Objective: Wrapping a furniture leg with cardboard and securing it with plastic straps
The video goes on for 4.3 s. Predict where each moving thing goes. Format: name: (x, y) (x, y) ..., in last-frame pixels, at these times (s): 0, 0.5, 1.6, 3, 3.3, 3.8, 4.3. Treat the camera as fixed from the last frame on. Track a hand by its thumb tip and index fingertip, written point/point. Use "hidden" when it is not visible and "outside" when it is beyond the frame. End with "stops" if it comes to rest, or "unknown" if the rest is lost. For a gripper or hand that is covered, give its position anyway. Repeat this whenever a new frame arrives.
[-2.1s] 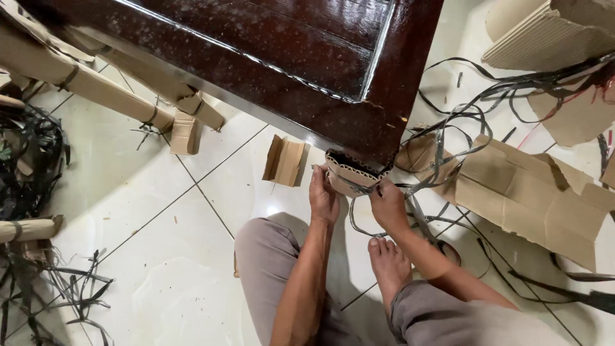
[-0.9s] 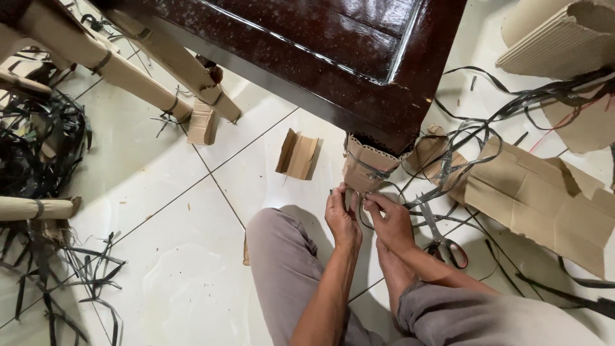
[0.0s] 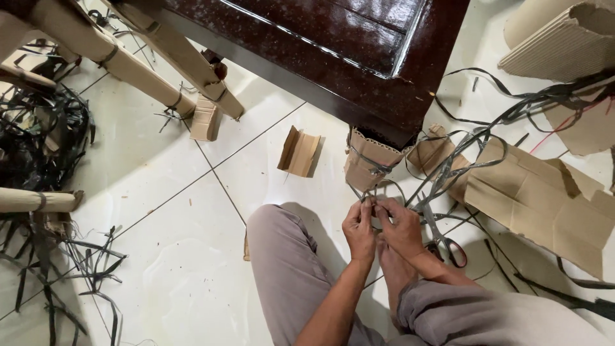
long black plastic strap: (373, 199) (372, 198) (391, 194) (378, 194) (375, 195) (375, 194) (377, 190)
right hand: (376, 206)/(376, 205) (379, 209)/(371, 206) (471, 219)/(443, 185) (370, 194)/(367, 197) (374, 196)/(372, 200) (377, 195)/(373, 196) (372, 189)/(375, 188)

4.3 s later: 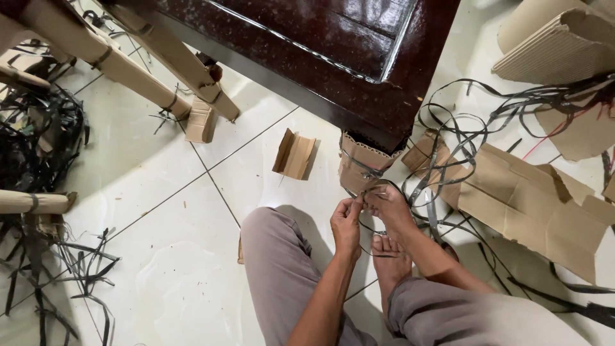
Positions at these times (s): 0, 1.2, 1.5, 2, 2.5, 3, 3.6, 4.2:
long black plastic strap: (370, 195) (371, 197) (371, 197) (368, 199) (366, 200) (361, 208) stops
left hand: (361, 198)/(361, 202) (365, 204)/(361, 204) (365, 205)/(361, 204) (363, 205)/(360, 203) (355, 201)/(361, 208) (352, 201)/(351, 209) (342, 193)/(348, 197) (320, 170)/(336, 187)
right hand: (366, 194)/(368, 194) (366, 197)/(370, 191) (368, 193)/(370, 188) (363, 200)/(368, 194) (368, 203)/(364, 199) (374, 195)/(369, 194) (372, 195)/(375, 203) (380, 194)/(379, 194)

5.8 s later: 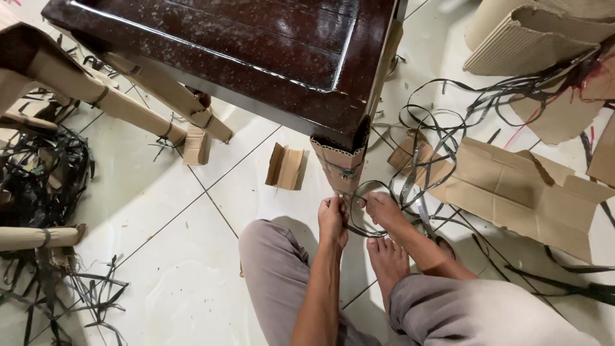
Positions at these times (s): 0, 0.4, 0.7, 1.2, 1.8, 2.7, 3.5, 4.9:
left hand: (337, 194)/(337, 200) (349, 199)/(345, 199) (351, 196)/(350, 196) (355, 196)/(349, 200) (355, 202)/(349, 206) (350, 210)/(349, 208) (340, 200)/(346, 200) (343, 204)/(343, 200)
right hand: (368, 198)/(363, 201) (368, 200)/(363, 200) (367, 199)/(360, 197) (366, 204)/(361, 201) (355, 213)/(354, 202) (357, 207)/(348, 204) (350, 203)/(349, 202) (350, 207)/(347, 204)

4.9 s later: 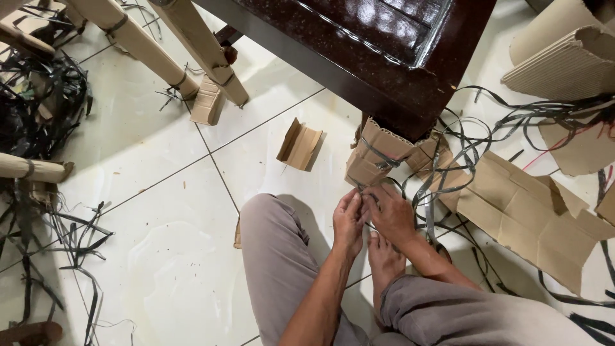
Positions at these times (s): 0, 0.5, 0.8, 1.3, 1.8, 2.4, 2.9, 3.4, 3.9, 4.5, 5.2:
long black plastic strap: (365, 193) (365, 196) (367, 196) (367, 200) (368, 197) (369, 198) (368, 197) (370, 201) (371, 202) (373, 213) (386, 225)
left hand: (359, 193)/(359, 189) (359, 193)/(361, 197) (347, 182)/(351, 189) (356, 187)/(355, 191) (358, 194)/(360, 198) (356, 189)/(360, 200) (355, 186)/(358, 199) (366, 192)/(375, 193) (368, 190)/(375, 195) (368, 193)/(371, 195) (367, 193)/(370, 197)
right hand: (367, 197)/(365, 194) (367, 196)/(367, 192) (376, 193)/(375, 191) (376, 191)/(375, 190) (378, 192)/(375, 192) (380, 200)/(372, 201) (384, 206)/(378, 211) (384, 209)/(378, 213) (382, 212)/(374, 214) (382, 218)/(377, 216) (424, 258)/(441, 249)

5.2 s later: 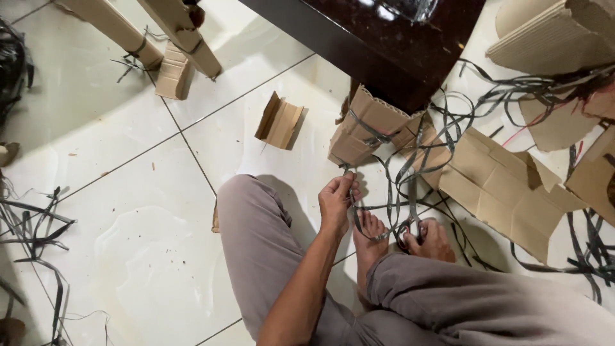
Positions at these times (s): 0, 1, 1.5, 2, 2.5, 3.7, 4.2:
long black plastic strap: (370, 207) (363, 207) (359, 209) (357, 210) stops
scissors with red and black handles: (413, 217) (429, 228) (386, 217) (375, 202) (362, 193) (361, 193) (355, 208)
right hand: (406, 237)/(423, 227) (424, 245)/(417, 229) (395, 230)/(387, 211) (390, 217)/(382, 202) (369, 202)/(360, 188) (364, 199)/(359, 186) (360, 218)/(357, 204)

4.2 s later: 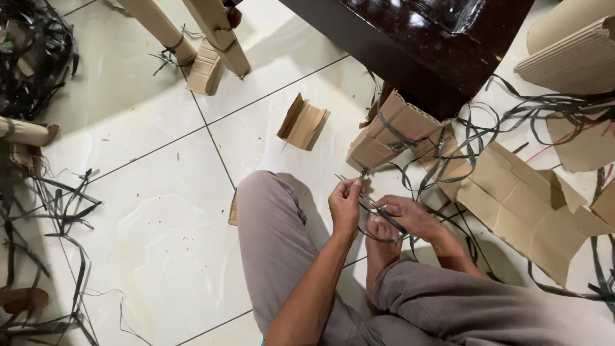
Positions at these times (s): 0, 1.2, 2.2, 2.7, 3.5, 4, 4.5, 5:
long black plastic strap: (370, 211) (390, 207) (406, 213) (407, 214) (398, 202) stops
scissors with red and black handles: (376, 209) (459, 215) (522, 206) stops
left hand: (359, 181)/(361, 181) (381, 190)/(376, 188) (417, 160)/(364, 125) (408, 147)/(375, 118) (409, 145)/(371, 125) (412, 148)/(372, 130) (408, 151)/(373, 131) (404, 150)/(379, 128)
right hand: (375, 222)/(373, 208) (432, 226)/(444, 216) (388, 210)/(381, 218) (383, 197)/(383, 208) (391, 103)/(390, 104) (405, 89)/(396, 94) (417, 70)/(409, 74) (410, 77)/(406, 82)

